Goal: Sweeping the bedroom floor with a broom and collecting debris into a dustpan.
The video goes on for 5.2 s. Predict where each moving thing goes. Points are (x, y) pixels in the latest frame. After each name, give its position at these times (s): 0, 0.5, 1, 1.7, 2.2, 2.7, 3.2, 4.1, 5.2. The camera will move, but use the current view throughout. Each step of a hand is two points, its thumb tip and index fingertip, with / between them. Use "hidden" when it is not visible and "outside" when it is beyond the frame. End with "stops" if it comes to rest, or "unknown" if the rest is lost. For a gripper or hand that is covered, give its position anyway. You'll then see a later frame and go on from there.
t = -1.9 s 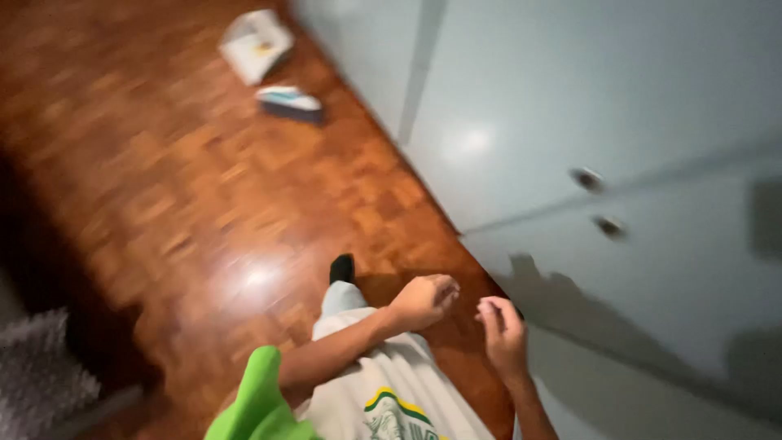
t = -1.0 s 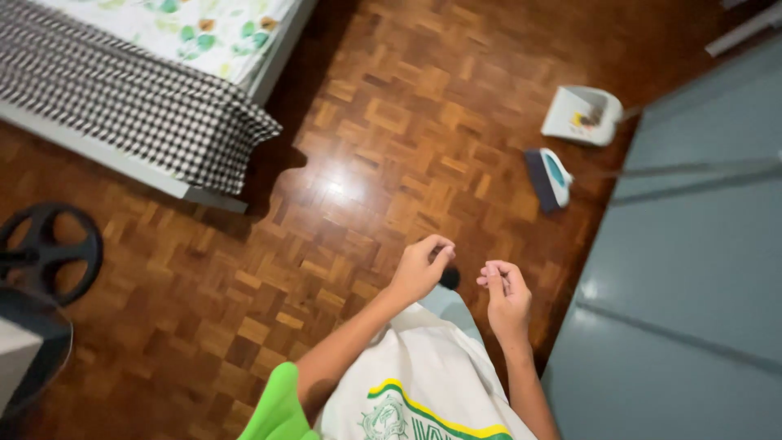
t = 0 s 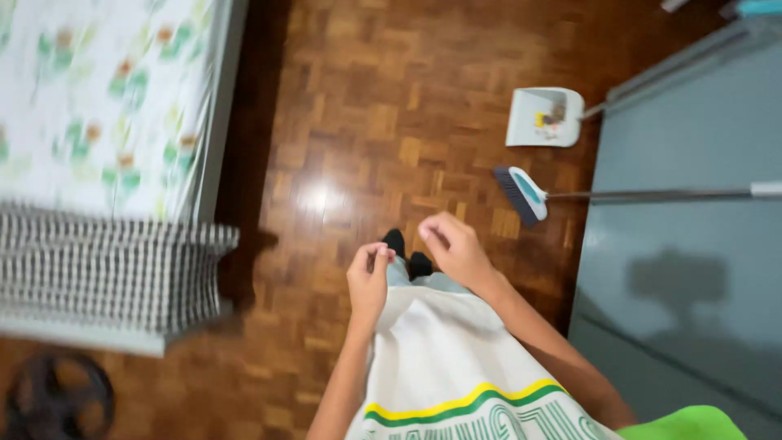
long-handled broom with white and teal head: (635, 196) (635, 196) (645, 198) (636, 246) (624, 194) (564, 105) (390, 9) (447, 58) (383, 120)
white upright dustpan with teal grip: (546, 117) (546, 117) (546, 117) (546, 117) (644, 11) (443, 97) (389, 86) (398, 89) (382, 174)
left hand: (382, 250)/(388, 247) (486, 123)/(489, 129) (726, 111)/(710, 125) outside (627, 50)/(629, 52) (536, 89)/(514, 101) (441, 90)/(437, 96) (443, 68)/(437, 85) (420, 138)/(415, 150)
right hand: (423, 232)/(421, 231) (623, 173)/(624, 170) (750, 187)/(743, 196) (728, 286)/(733, 297) (706, 227)/(710, 238) (625, 125)/(639, 131) (451, 2)/(460, 7) outside (433, 56)/(448, 57)

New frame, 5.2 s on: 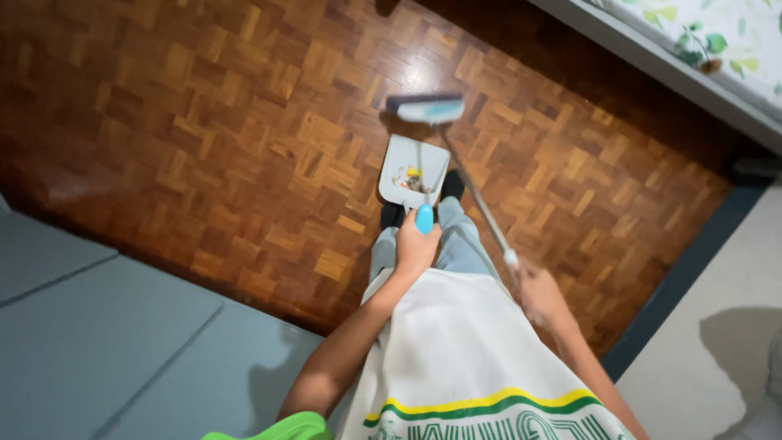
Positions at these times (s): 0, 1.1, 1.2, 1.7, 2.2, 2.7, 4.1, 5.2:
long-handled broom with white and teal head: (472, 187) (431, 109) (403, 88) (432, 182) (372, 65) (397, 105) (263, 50) outside
white upright dustpan with teal grip: (414, 175) (410, 167) (400, 171) (371, 190) (329, 157) (317, 99) (193, 87) outside
left hand: (438, 227)/(429, 217) (436, 223)/(424, 221) (435, 218)/(419, 217) (412, 194)/(392, 194) (383, 181)/(367, 174) (339, 135)/(329, 133) (217, 65)/(208, 76) outside
right hand: (511, 266)/(505, 277) (515, 149)/(521, 162) (471, 119)/(482, 131) (508, 204)/(532, 220) (450, 104)/(462, 121) (501, 94)/(500, 111) (338, 65)/(353, 74) outside

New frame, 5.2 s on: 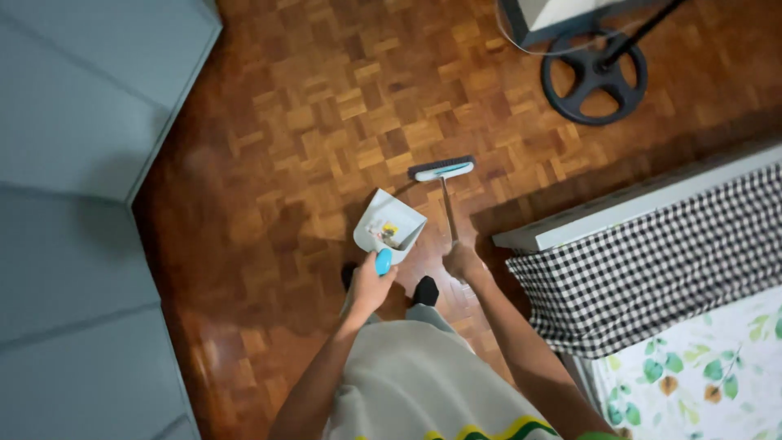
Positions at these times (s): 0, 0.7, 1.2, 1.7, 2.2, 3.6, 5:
long-handled broom with white and teal head: (448, 210) (431, 185) (536, 141) (602, 134) (639, 96) (779, 101) outside
white upright dustpan with teal grip: (389, 227) (395, 177) (474, 117) (576, 86) (621, 63) outside outside
left hand: (398, 271)/(380, 256) (373, 210)/(376, 200) (436, 159)/(435, 147) (547, 124)/(542, 118) (610, 74)/(600, 70) outside outside
right hand: (443, 258)/(453, 255) (420, 245)/(422, 255) (500, 191)/(496, 199) (569, 166)/(563, 185) (607, 132)/(596, 133) (755, 135)/(736, 147) outside

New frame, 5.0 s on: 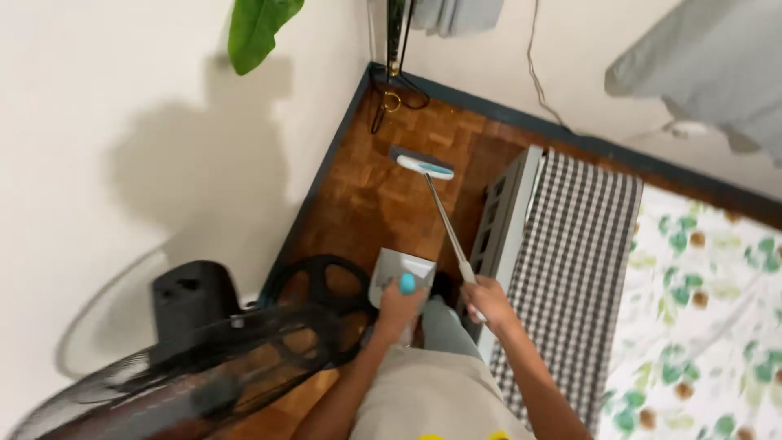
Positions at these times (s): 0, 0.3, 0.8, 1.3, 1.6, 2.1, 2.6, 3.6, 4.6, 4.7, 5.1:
long-handled broom with white and teal head: (445, 219) (455, 193) (492, 211) (490, 134) (462, 146) (462, 149) (551, 88) (550, 76) (623, 99) (618, 95) (636, 66)
white upright dustpan with teal grip: (402, 275) (415, 220) (448, 186) (451, 156) (443, 120) (446, 116) (508, 54) (551, 25) (646, 39) (649, 41) (661, 38)
left hand: (426, 291)/(410, 286) (449, 240)/(437, 253) (470, 197)/(463, 208) (470, 162)/(449, 167) (451, 136)/(439, 138) (436, 127)/(422, 127) (484, 87)/(475, 86) (539, 29)/(529, 34) (636, 37)/(625, 40) (641, 39)/(629, 42) (659, 43)/(651, 48)
right hand: (468, 290)/(463, 292) (475, 236)/(479, 245) (536, 244)/(529, 256) (517, 182)/(512, 200) (476, 185)/(474, 201) (470, 194)/(469, 211) (545, 124)/(534, 131) (543, 96)/(532, 102) (584, 91)/(570, 107) (579, 90)/(567, 104) (604, 67)/(590, 73)

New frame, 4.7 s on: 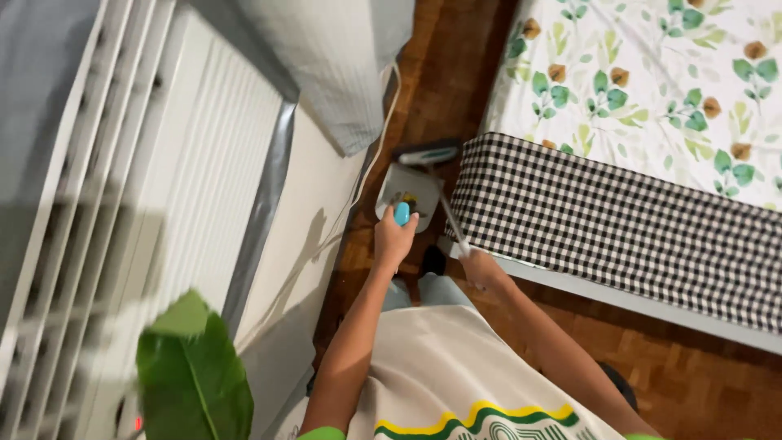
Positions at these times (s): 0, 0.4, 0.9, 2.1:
long-handled broom with white and teal head: (446, 204) (429, 201) (464, 77) (467, 39)
white upright dustpan with teal grip: (408, 197) (393, 172) (425, 84) (437, 9)
left hand: (417, 217)/(401, 214) (411, 184)/(402, 180) (436, 104)/(424, 94) (447, 29)/(438, 29)
right hand: (457, 266)/(466, 272) (457, 264)/(454, 270) (469, 145)/(468, 155) (499, 78)/(491, 97)

